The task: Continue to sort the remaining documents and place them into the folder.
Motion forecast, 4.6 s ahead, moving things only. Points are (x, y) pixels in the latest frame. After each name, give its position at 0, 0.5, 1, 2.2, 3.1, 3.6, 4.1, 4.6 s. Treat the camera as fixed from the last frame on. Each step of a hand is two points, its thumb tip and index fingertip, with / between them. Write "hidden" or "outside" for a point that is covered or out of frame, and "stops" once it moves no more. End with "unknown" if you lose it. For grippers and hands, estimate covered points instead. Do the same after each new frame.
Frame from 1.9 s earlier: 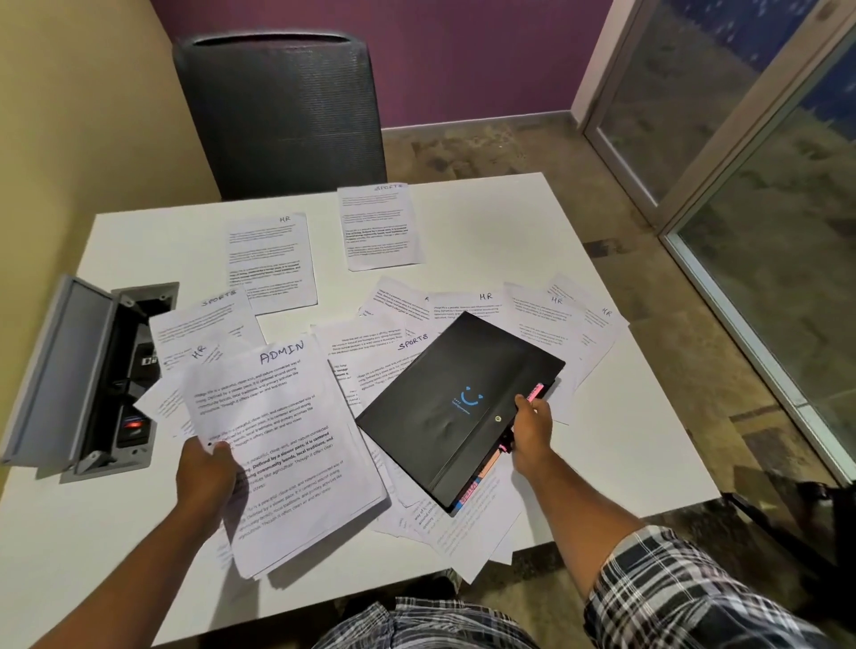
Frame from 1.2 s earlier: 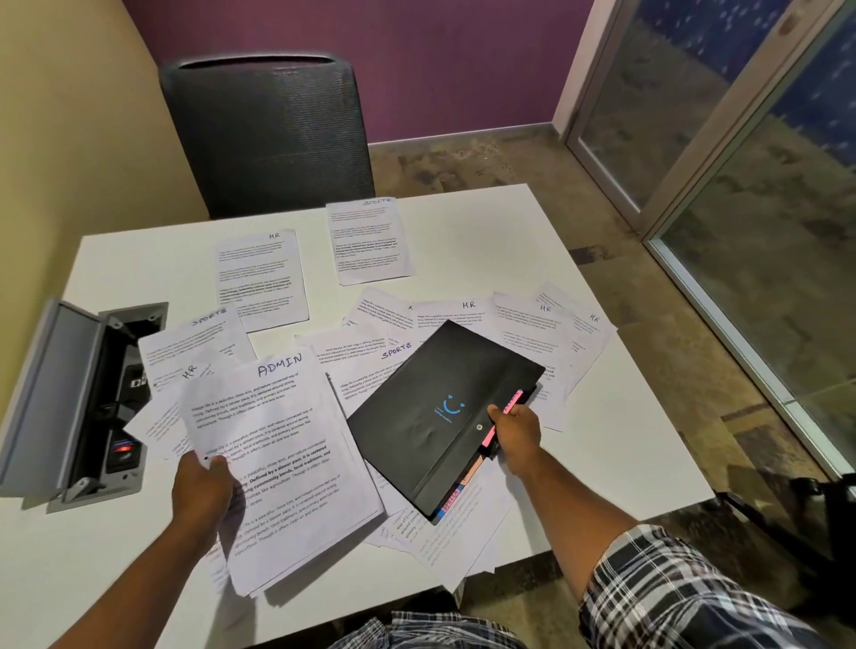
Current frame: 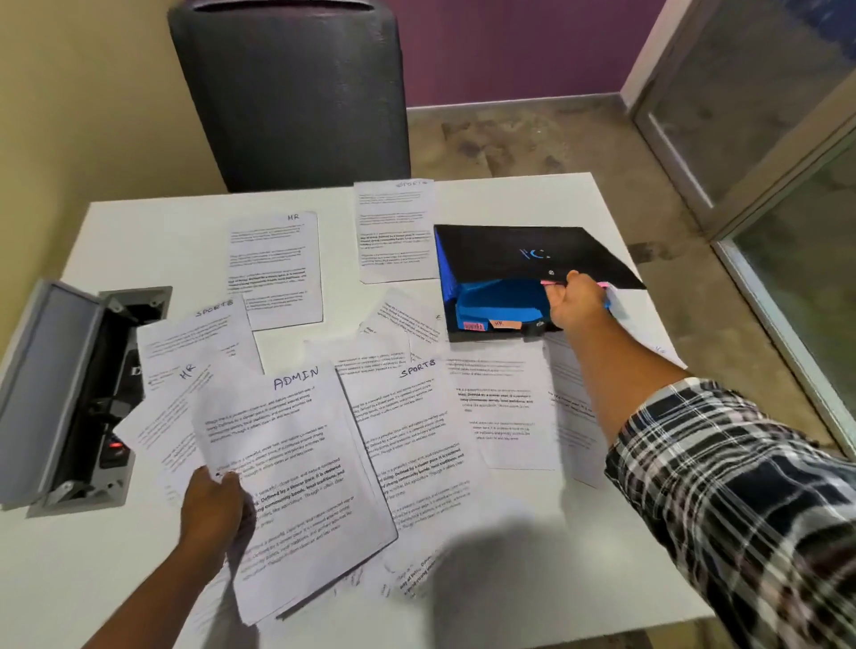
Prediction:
black expanding folder: (532, 270) (529, 258) (520, 253) stops
stack of ADMIN papers: (294, 488) (305, 503) (314, 505) (288, 502) (161, 460) (126, 569) (231, 515) (234, 525)
ADMIN sheet: (405, 322) (405, 322) (405, 322) (400, 302) (276, 442) (244, 483) (242, 482) (225, 509)
left hand: (229, 483)/(234, 487) (243, 488)/(248, 500) (252, 494)/(254, 504) (220, 503)/(223, 507) (154, 429)/(171, 422) (133, 455)/(156, 448) (177, 483)/(170, 459) (177, 535)/(160, 508)
right hand: (568, 278)/(568, 275) (550, 280)/(551, 276) (477, 316)/(468, 310) (419, 303)/(423, 275) (274, 427)/(264, 365) (227, 416)/(254, 344) (303, 424)/(359, 377) (462, 552)/(530, 500)

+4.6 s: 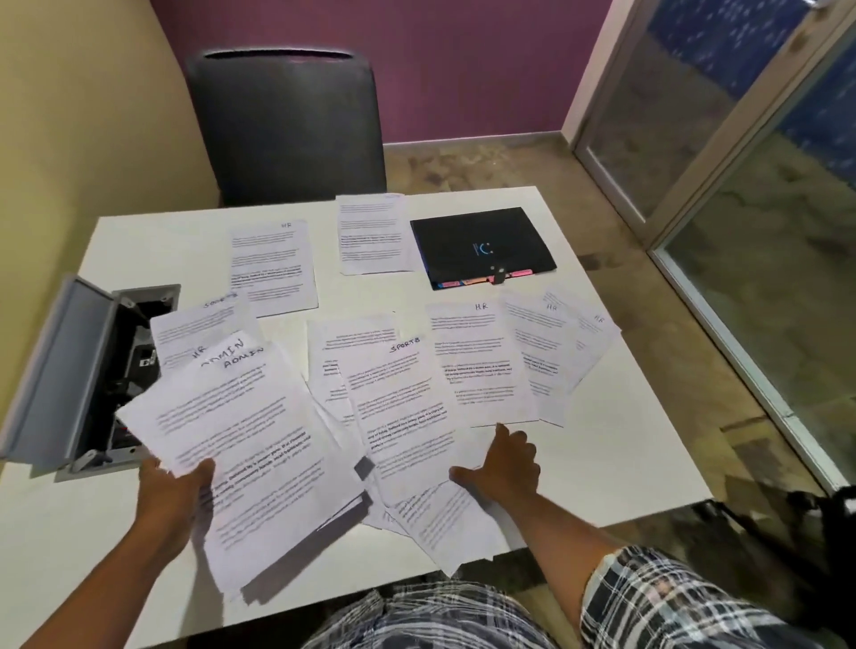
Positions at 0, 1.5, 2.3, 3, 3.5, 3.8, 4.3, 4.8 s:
stack of ADMIN papers: (254, 462) (278, 499) (282, 481) (267, 510) (227, 532) (217, 507) (167, 501) (129, 545)
SPORTS sheet: (404, 415) (431, 382) (516, 376) stops
SPORTS sheet: hidden (459, 404) (459, 404) (447, 407) (424, 424) (390, 385) (419, 390) (419, 390)
ADMIN sheet: hidden hidden hidden hidden hidden hidden (326, 428) (326, 477)
left hand: (208, 466)/(190, 448) (233, 494)/(220, 490) (235, 474)/(230, 463) (224, 504)/(218, 497) (181, 526)/(179, 519) (173, 501)/(173, 491) (118, 498)/(123, 481) (75, 543)/(79, 530)
right hand: (450, 469)/(502, 431) (447, 424)/(487, 404) (564, 405)/(577, 394) (400, 480)/(393, 455) (403, 486)/(395, 477) (412, 389)/(416, 387) (321, 473)/(313, 474) (321, 455)/(342, 426)

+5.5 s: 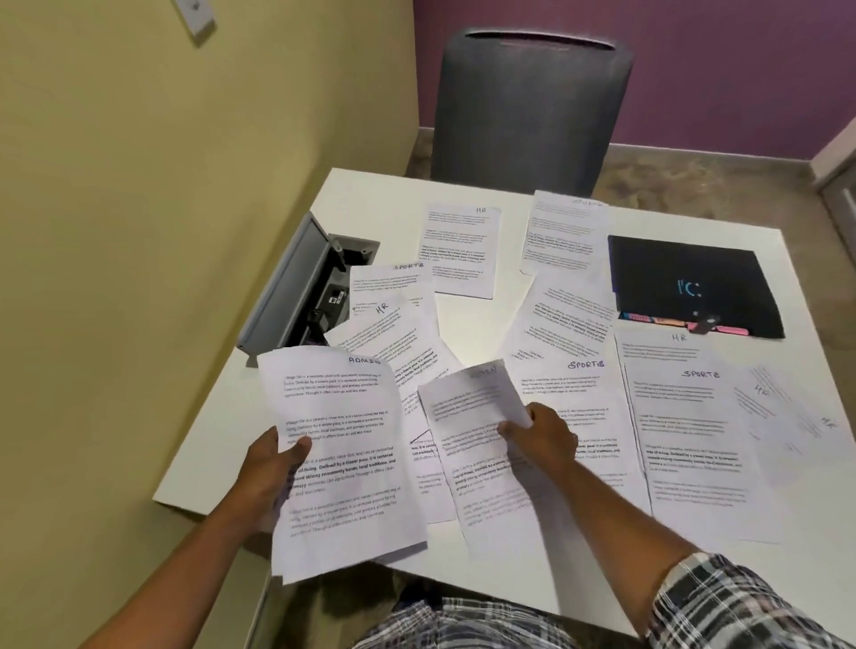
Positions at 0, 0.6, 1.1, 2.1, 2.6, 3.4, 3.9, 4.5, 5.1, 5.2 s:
stack of ADMIN papers: (342, 462) (444, 407) (561, 424) (553, 397) (544, 390) (537, 349) (537, 351) (517, 421) (522, 376) (531, 368)
ADMIN sheet: (484, 462) (576, 412) (577, 425) hidden hidden hidden hidden hidden hidden hidden
left hand: (312, 441)/(315, 428) (416, 398)/(414, 389) (534, 406)/(511, 392) (504, 376)/(508, 361) (496, 368)/(490, 347) (470, 369)/(454, 360) (452, 360)/(440, 341) (442, 416)/(442, 404) (481, 359)/(500, 356) (471, 349)/(481, 345)
right hand: (501, 426)/(521, 431) (607, 389)/(598, 380) (607, 396)/(599, 373) (584, 384)/(597, 364) (581, 391)/(601, 370) (577, 382)/(574, 372) (607, 373)/(627, 357) (570, 454)/(587, 440) (593, 355)/(589, 339) (592, 351)/(633, 310)

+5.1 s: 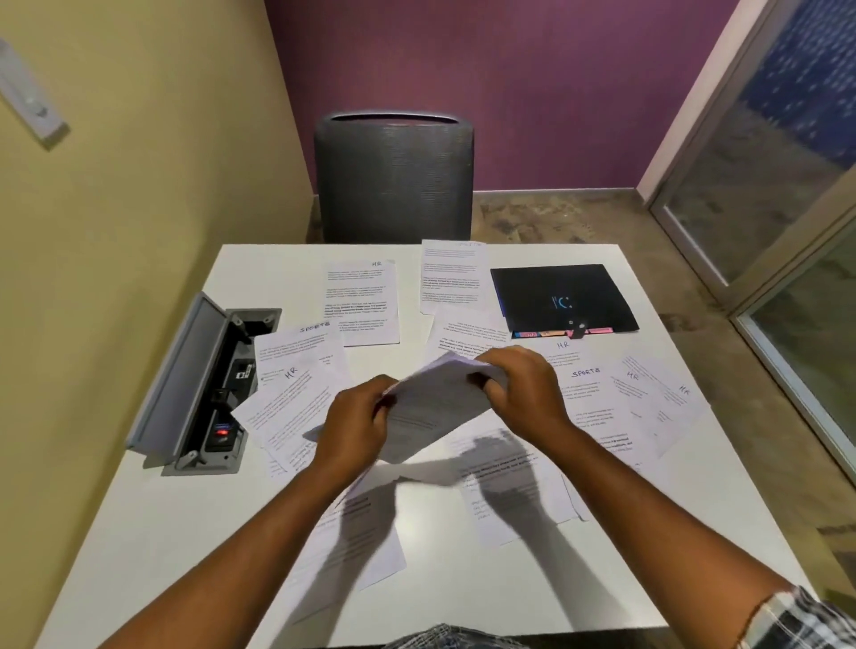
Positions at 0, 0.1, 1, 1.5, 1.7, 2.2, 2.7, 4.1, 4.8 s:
black expanding folder: (563, 301) (563, 301) (563, 301) (563, 301) (563, 301) (566, 297) (572, 287) (562, 367) (574, 359)
stack of ADMIN papers: (421, 408) (429, 399) (419, 444) (515, 417) (575, 412) (630, 413) (633, 402) (667, 477) (630, 479)
left hand: (382, 401)/(399, 394) (372, 393)/(381, 387) (364, 434)/(366, 428) (454, 391)/(452, 381) (507, 361)/(503, 357) (581, 334)/(571, 320) (583, 301)/(585, 295) (548, 414)/(549, 379) (547, 398)/(600, 376)
right hand: (477, 375)/(471, 362) (475, 372)/(497, 330) (451, 457)/(461, 444) (544, 430)/(554, 423) (599, 430)/(608, 427) (644, 432)/(648, 433) (652, 420)/(655, 421) (685, 493)/(695, 492) (644, 499)/(648, 499)

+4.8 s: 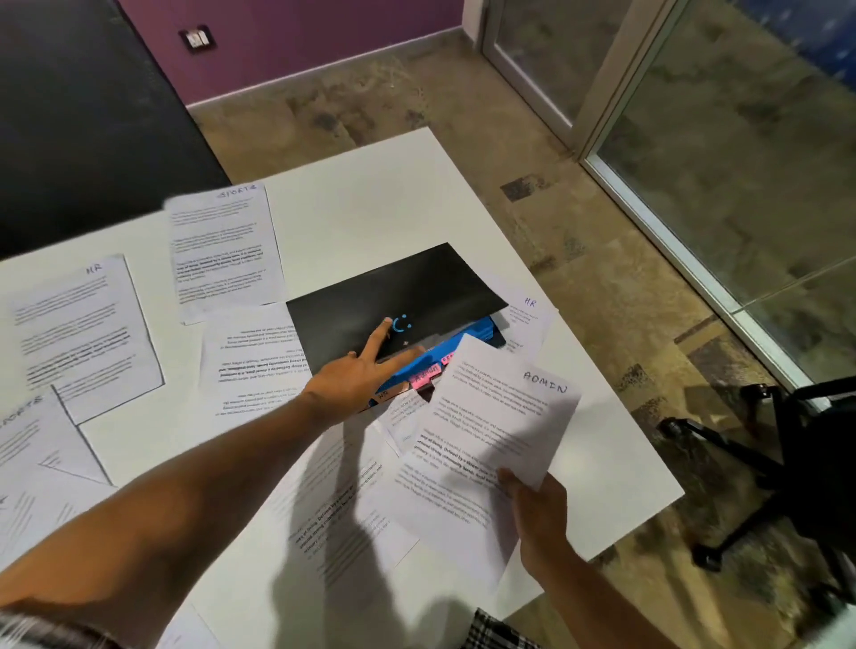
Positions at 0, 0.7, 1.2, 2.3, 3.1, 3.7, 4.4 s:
black expanding folder: (396, 321) (396, 326) (394, 325) (416, 314) (426, 317) (420, 321) (418, 319)
stack of ADMIN papers: (484, 452) (470, 446) (471, 424) (432, 326) (445, 304) (451, 333) hidden
left hand: (371, 393)/(420, 347) (371, 368)/(379, 305) (346, 345)/(411, 305) (378, 327)/(405, 296) (410, 330)/(415, 304) (423, 367)/(438, 319) (421, 391)/(424, 366)
right hand: (500, 475)/(505, 471) (492, 466)/(500, 455) (500, 442)/(508, 429) (424, 330)/(435, 330) (413, 325)/(434, 337) (446, 357)/(458, 345) (467, 377)/(465, 376)

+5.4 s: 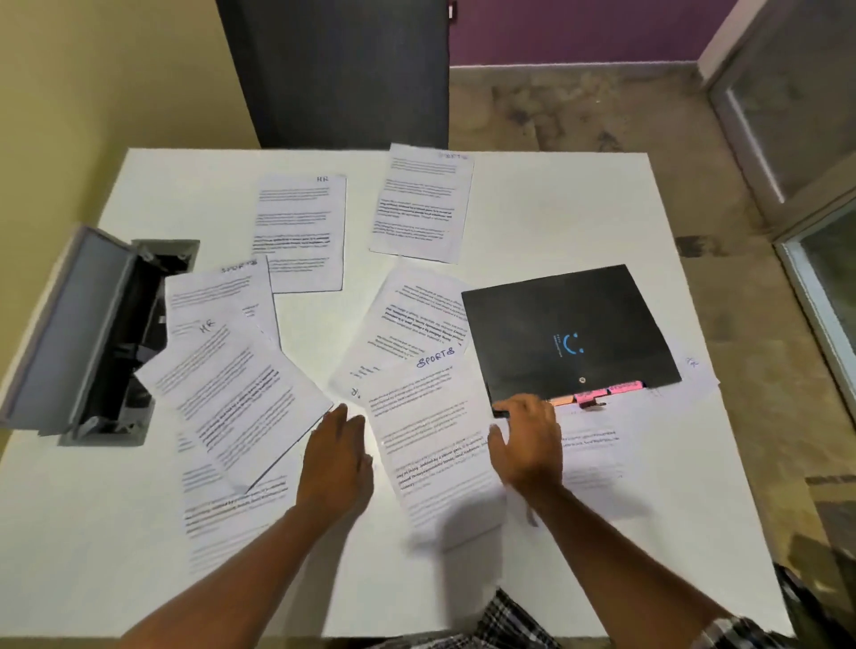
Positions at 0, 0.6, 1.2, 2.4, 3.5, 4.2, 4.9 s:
black expanding folder: (570, 337) (553, 336) (563, 318) (581, 224) stops
HR sheet: (689, 372) (689, 372) (689, 372) (689, 372) (662, 363) (706, 328) (503, 411)
left hand: (364, 463)/(356, 436) (348, 479)/(340, 447) (350, 467)/(343, 442) (413, 428)/(390, 406) (510, 428)/(506, 367) (566, 378)/(533, 323) (450, 375)/(455, 362)
right hand: (491, 425)/(497, 410) (545, 380)/(586, 384) (568, 357)/(561, 367) (583, 296)/(592, 291) (651, 382)/(679, 373) (725, 353)/(740, 339) (608, 346)/(606, 348)

